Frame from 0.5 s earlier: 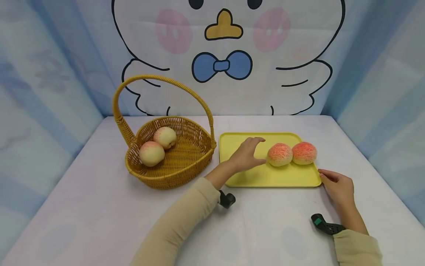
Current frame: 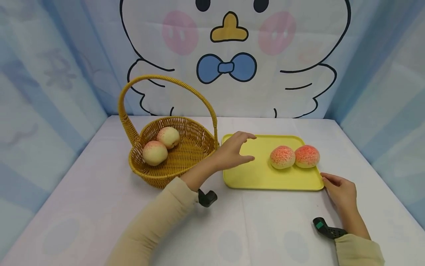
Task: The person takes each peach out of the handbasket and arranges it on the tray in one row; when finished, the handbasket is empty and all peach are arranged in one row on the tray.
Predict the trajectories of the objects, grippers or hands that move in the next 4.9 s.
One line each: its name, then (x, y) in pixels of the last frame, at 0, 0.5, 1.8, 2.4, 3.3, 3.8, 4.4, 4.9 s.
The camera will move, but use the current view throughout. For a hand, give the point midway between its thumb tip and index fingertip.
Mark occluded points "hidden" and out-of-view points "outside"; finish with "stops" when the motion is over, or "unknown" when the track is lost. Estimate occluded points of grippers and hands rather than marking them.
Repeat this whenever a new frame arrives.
left hand: (256, 148) (241, 141) (185, 105) (177, 113) (169, 123) (171, 127) (175, 134) (178, 136)

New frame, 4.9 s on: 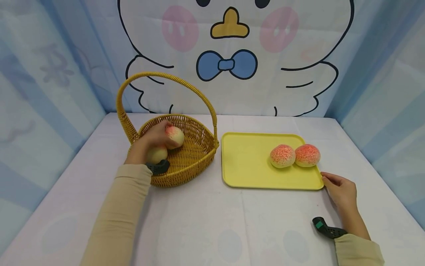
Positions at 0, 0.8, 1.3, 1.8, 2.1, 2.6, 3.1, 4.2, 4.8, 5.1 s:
pink and yellow peach: (173, 137) (176, 135) (180, 129) (181, 126) (184, 126) (187, 125) (196, 132) (229, 147) (240, 155) (241, 156)
left hand: (177, 134) (181, 133) (185, 127) (186, 125) (188, 125) (192, 125) (200, 132) (234, 148) (244, 156) (245, 157)

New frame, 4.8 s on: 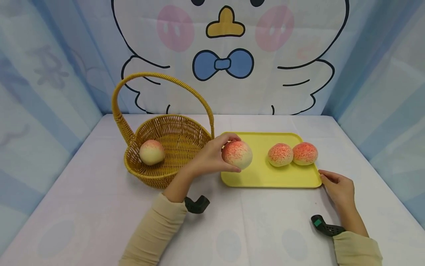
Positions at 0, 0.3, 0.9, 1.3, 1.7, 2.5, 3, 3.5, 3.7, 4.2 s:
pink and yellow peach: (237, 154) (238, 156) (240, 159) (239, 161) (237, 161) (238, 163) (239, 162) (245, 158) (248, 157) (252, 155)
left hand: (242, 156) (243, 157) (244, 159) (242, 160) (241, 162) (242, 163) (242, 161) (247, 157) (250, 155) (254, 154)

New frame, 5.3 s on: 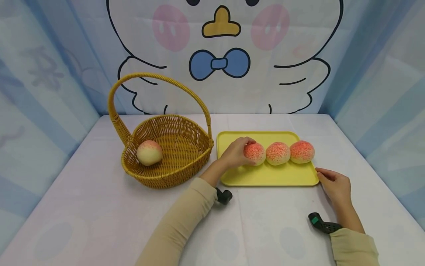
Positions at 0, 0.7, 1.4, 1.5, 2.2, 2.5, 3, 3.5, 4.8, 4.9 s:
pink and yellow peach: (149, 153) (149, 153) (149, 153) (149, 153) (149, 153) (149, 153) (150, 153) (150, 153) (163, 146) (168, 145)
left hand: (256, 153) (241, 148) (211, 148) (206, 148) (169, 139) (162, 138) (157, 139) (156, 142) (169, 143) (175, 143)

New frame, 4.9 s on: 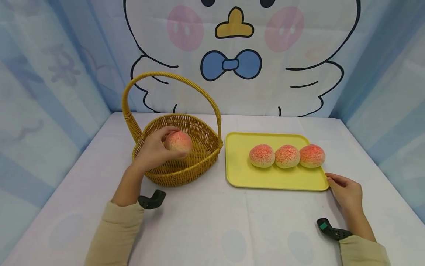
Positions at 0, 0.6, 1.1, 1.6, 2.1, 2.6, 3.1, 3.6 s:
pink and yellow peach: (179, 144) (219, 147) (238, 152) (240, 159) (239, 164) (238, 163) (237, 158) (239, 155)
left hand: (185, 142) (224, 148) (243, 152) (245, 159) (244, 164) (241, 162) (241, 157) (241, 154)

